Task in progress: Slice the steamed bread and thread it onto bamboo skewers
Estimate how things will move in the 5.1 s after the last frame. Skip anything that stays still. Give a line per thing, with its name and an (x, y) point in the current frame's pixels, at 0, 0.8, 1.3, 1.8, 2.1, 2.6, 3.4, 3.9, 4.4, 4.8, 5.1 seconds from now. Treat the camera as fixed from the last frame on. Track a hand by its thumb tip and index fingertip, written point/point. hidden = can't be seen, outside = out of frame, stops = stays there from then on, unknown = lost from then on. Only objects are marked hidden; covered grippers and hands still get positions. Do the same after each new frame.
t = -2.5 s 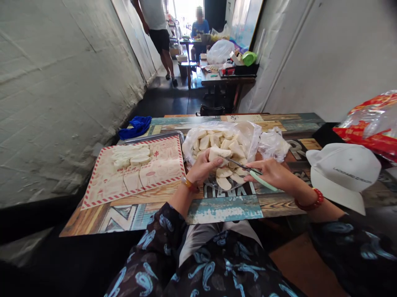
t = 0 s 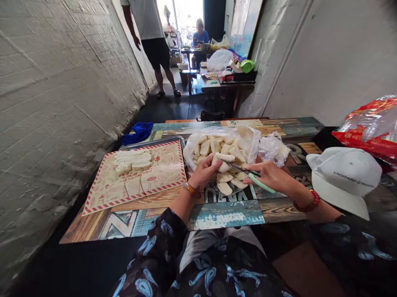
green-handled scissors: (248, 172) (244, 170) (245, 172) (243, 169) (245, 159) (245, 163) (244, 167) (247, 172) stops
small steamed bread piece: (223, 161) (225, 160) (222, 161) (221, 162) (216, 157) (213, 154) (217, 152) (219, 155) stops
left hand: (224, 162)/(226, 160) (226, 165)/(227, 160) (226, 165)/(225, 162) (228, 168)/(226, 163) (216, 155)/(218, 151) (213, 154)/(215, 151) (218, 157)/(217, 152) (221, 160)/(219, 156) stops
right hand: (242, 180)/(241, 175) (240, 182)/(237, 168) (238, 179)/(238, 174) (236, 178)/(236, 169) (237, 165)/(236, 162) (239, 173)/(238, 159) (240, 184)/(237, 165) (241, 183)/(240, 171) (243, 181)/(243, 171) (242, 184)/(240, 168) (242, 186)/(240, 169)

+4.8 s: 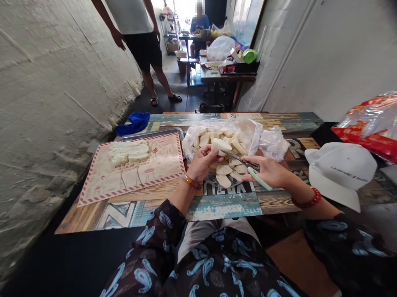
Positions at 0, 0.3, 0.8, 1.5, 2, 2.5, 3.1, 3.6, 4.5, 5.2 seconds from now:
small steamed bread piece: (220, 147) (221, 148) (221, 148) (222, 148) (224, 150) (225, 150) (226, 152) (225, 152) (222, 154) (221, 157)
left hand: (220, 150)/(220, 149) (221, 151)/(220, 150) (223, 153)/(222, 153) (220, 151)/(217, 151) (225, 155)/(223, 154) (223, 153)/(223, 154) (226, 156)/(224, 157) stops
right hand: (241, 177)/(239, 161) (241, 179)/(239, 162) (242, 174)/(240, 165) (244, 178)/(242, 163) (239, 177)/(236, 160) (242, 175)/(237, 162) (240, 174)/(237, 165) (239, 173)/(240, 172) (243, 178)/(235, 170) (243, 177)/(237, 170)

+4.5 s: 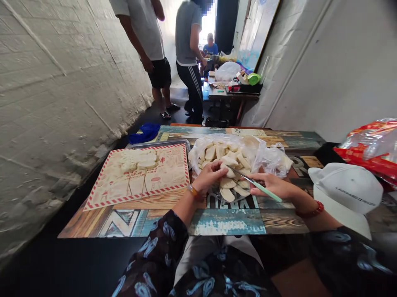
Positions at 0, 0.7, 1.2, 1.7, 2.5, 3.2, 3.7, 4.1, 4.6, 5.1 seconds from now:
green-handled scissors: (251, 181) (251, 182) (248, 176) (249, 155) (284, 161) (288, 142) (290, 129) (294, 148) (287, 152) (295, 161)
small steamed bread piece: (228, 167) (227, 170) (230, 165) (230, 157) hidden hidden hidden hidden hidden hidden
left hand: (231, 170)/(229, 171) (232, 172)/(229, 170) (235, 171)/(232, 165) (231, 158)/(229, 151) (237, 140)/(239, 132) (210, 123)/(210, 127) (220, 126)/(221, 120) (286, 180)/(295, 173) (281, 171)/(281, 165) (285, 163)/(279, 166)
right hand: (248, 193)/(240, 184) (248, 192)/(242, 184) (241, 185)/(243, 181) (240, 167)/(244, 153) (277, 168)/(276, 157) unknown

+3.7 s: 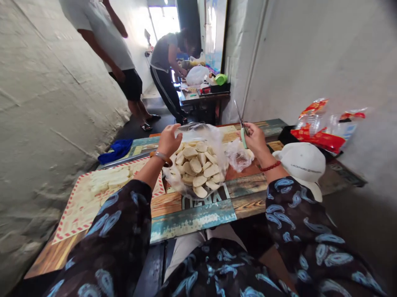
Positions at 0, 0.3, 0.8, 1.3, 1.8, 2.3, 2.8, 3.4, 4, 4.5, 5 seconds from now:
green-handled scissors: (242, 125) (254, 140) (252, 144) (256, 151) (261, 161) (264, 164) (258, 167) (210, 190) (224, 169) (236, 153) (264, 144)
square steamed bun: hidden (246, 150) (245, 148) (250, 149) (247, 163) (232, 194) (207, 204) (200, 217) (172, 227) (187, 205) (185, 186)
small clear plastic bag: (238, 155) (239, 152) (240, 148) (244, 152) (244, 162) (235, 185) (217, 193) (208, 212) (199, 205) (209, 185) (229, 175)
left hand: (181, 134)/(183, 128) (237, 171)/(244, 164) (246, 162)/(247, 158) (248, 155)/(244, 158) (257, 164)/(247, 157) (239, 195)/(233, 180) (207, 204)/(209, 186) (209, 215)/(208, 192) (177, 225)/(180, 201) (178, 207)/(182, 189) (178, 187)/(177, 177)
right hand: (236, 132)/(240, 125) (247, 146)/(255, 138) (248, 149)/(254, 143) unknown

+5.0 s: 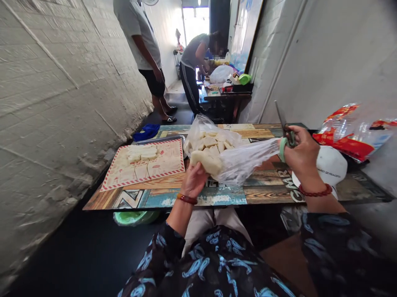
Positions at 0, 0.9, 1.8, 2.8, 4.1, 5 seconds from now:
green-handled scissors: (285, 134) (319, 118) (262, 155) hidden (261, 157) (238, 135)
square steamed bun: (206, 162) (202, 169) (198, 176) (198, 171) (206, 158) (199, 135)
large plastic bag of bread slices: (211, 142) (211, 142) (211, 142) (211, 142) (225, 152) (220, 151)
small clear plastic bag: (245, 160) (271, 159) (267, 168) stops
left hand: (201, 160)/(200, 153) (202, 162)/(204, 158) (202, 171)/(199, 166) (204, 168)/(201, 163) (208, 154)/(206, 146) (205, 131)/(202, 127)
right hand: (283, 141)/(285, 128) (297, 127)/(308, 121) (249, 160)/(255, 154) unknown

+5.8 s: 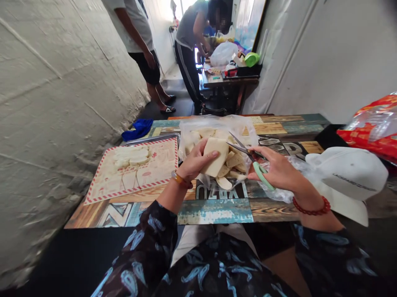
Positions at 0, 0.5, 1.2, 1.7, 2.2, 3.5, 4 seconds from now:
green-handled scissors: (250, 155) (236, 152) (237, 161) stops
square steamed bun: (215, 157) (205, 154) (208, 161) (206, 162) (206, 164) (208, 163) (210, 164)
left hand: (219, 153)/(218, 142) (209, 149)/(210, 144) (212, 156)/(213, 150) (210, 156)/(212, 152) (211, 158)/(213, 154) (211, 157)/(215, 158) (211, 157)/(216, 156)
right hand: (246, 173)/(246, 151) (236, 169)/(229, 146) (236, 181)/(230, 156) (235, 180)/(228, 159) (235, 175)/(232, 167) (230, 174)/(227, 165) (234, 176)/(231, 163)

